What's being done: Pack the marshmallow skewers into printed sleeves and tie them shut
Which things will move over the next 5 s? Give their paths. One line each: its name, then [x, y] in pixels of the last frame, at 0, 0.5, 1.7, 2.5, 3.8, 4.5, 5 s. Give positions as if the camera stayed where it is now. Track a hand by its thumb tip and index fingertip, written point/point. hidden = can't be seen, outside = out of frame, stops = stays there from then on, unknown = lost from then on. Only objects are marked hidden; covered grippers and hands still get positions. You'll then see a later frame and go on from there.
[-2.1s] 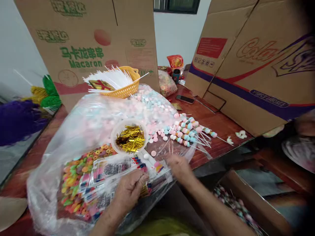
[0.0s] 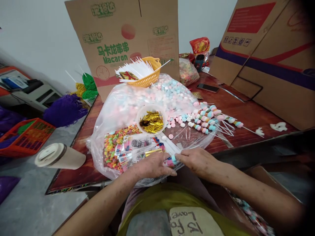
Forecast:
marshmallow skewer with pink tip and blue base: [168, 162] hidden [163, 158] [145, 172] [135, 182] [129, 164] [135, 165]
clear printed sleeve: [166, 163] hidden [164, 158] [146, 172] [136, 182] [130, 164] [136, 165]
left hand: [176, 174]/[172, 165] [177, 173]/[176, 160] [166, 170]/[159, 163] [152, 161]/[155, 169] [147, 162]/[144, 164] [134, 148]/[133, 150] [138, 145]/[137, 147]
right hand: [185, 159]/[180, 161] [174, 160]/[175, 165] [179, 154]/[183, 162] [162, 149]/[167, 155] [153, 165]/[146, 163] [151, 126]/[153, 128] [152, 127]/[152, 131]

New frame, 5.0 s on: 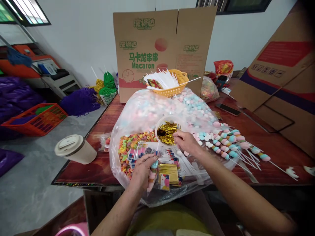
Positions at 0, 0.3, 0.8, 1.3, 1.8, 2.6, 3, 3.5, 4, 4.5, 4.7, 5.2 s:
marshmallow skewer with pink tip and blue base: [152, 176] [158, 187] [165, 201] [165, 197] [160, 199] [156, 207] [164, 160] [217, 176] hidden hidden hidden hidden
clear printed sleeve: [152, 176] [158, 187] [165, 201] [165, 197] [160, 199] [156, 207] [164, 160] [217, 176] hidden hidden hidden hidden
gold twist tie: [173, 136] [164, 165] [171, 185] [168, 172] [167, 168] hidden hidden hidden hidden hidden hidden hidden
clear printed sleeve: hidden hidden hidden hidden hidden hidden hidden hidden [157, 152] [178, 170] [190, 175] [182, 164]
left hand: [158, 155]/[155, 156] [165, 166]/[164, 172] [174, 186]/[171, 191] [171, 173]/[165, 172] [172, 172]/[169, 177] [127, 159]/[157, 177] [164, 172]/[171, 177] [204, 209]/[191, 210] [161, 151]/[156, 151] [181, 178]/[177, 176] [192, 179]/[186, 183] [180, 166]/[181, 167]
right hand: [174, 139]/[172, 143] [166, 168]/[169, 170] [172, 188]/[172, 194] [167, 174]/[172, 182] [169, 177]/[171, 183] [161, 179]/[165, 186] [164, 179]/[166, 185] [216, 182]/[211, 176] [244, 196]/[244, 191] [184, 167]/[184, 172] [198, 176]/[198, 179] [227, 156]/[223, 160]

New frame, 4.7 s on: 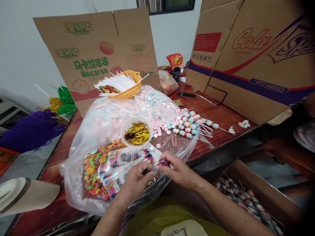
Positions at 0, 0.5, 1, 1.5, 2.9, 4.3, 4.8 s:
marshmallow skewer with white tip: [183, 133] [183, 132] [167, 156] [165, 162] [156, 174] [132, 208] [133, 196]
clear printed sleeve: [155, 168] [147, 162] [142, 161] [147, 165] [153, 175] [134, 207] [134, 195]
left hand: [157, 171]/[154, 177] [144, 164]/[148, 164] [133, 169]/[138, 167] [133, 170]/[136, 178] [163, 190]/[157, 180] [155, 189]/[148, 160] [140, 174]/[141, 181]
right hand: [160, 166]/[163, 169] [187, 137]/[186, 142] [189, 157]/[181, 154] [191, 160]/[183, 159] [172, 165]/[171, 168] [142, 175]/[144, 178] [153, 155]/[157, 160]

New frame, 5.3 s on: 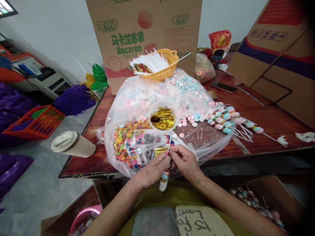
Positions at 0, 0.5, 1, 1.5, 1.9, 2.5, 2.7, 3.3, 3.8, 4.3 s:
marshmallow skewer with white tip: [164, 178] [158, 181] [149, 165] [142, 153] [144, 153] [147, 151] [154, 156] [173, 171] [172, 170] [170, 173]
clear printed sleeve: [164, 178] [158, 181] [149, 165] [142, 153] [144, 153] [147, 151] [154, 156] [173, 171] [172, 170] [170, 173]
gold twist tie: hidden hidden hidden hidden hidden [153, 133] [157, 142] [178, 156] [177, 158] [174, 156]
left hand: [173, 159]/[173, 167] [175, 171]/[171, 178] [152, 150]/[154, 153] [144, 138]/[143, 140] [144, 139]/[145, 140] [147, 137]/[148, 136] [154, 141]/[154, 140] [178, 157]/[178, 163] [178, 154]/[175, 155] [178, 158]/[176, 164]
right hand: [169, 151]/[170, 155] [175, 166]/[167, 162] [164, 133]/[166, 139] [163, 118]/[163, 122] [160, 127]/[160, 123] [155, 131]/[149, 126] [158, 144]/[156, 143] [180, 156]/[173, 140] [183, 158]/[181, 164] [175, 157]/[170, 142]

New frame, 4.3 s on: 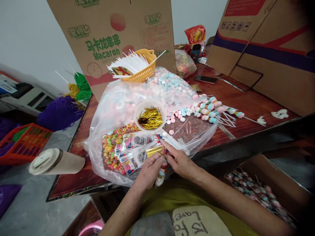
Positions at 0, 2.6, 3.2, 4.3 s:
left hand: [167, 157]/[166, 163] [158, 144]/[153, 142] [149, 151]/[146, 143] [150, 144]/[148, 140]
right hand: [165, 156]/[159, 142] [206, 169]/[201, 158] [198, 165]/[195, 164] [156, 138]/[157, 140]

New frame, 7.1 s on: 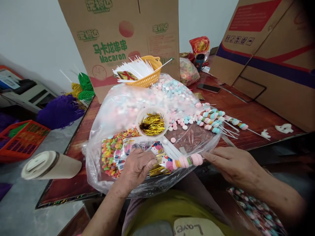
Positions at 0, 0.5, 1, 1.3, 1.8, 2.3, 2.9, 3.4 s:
marshmallow skewer with pink base: [184, 162] [181, 164] [178, 166] [175, 167] [166, 165] [167, 165] [166, 177] [166, 173]
clear printed sleeve: [161, 161] [161, 158] [165, 167] [165, 169] [156, 167] [156, 166] [156, 177] [161, 173]
left hand: [153, 162]/[156, 162] [162, 168]/[156, 163] [172, 177]/[167, 169] [176, 187]/[173, 170] [164, 188]/[168, 160] [160, 172]/[156, 164] [165, 200]/[158, 187] [168, 179]/[162, 176]

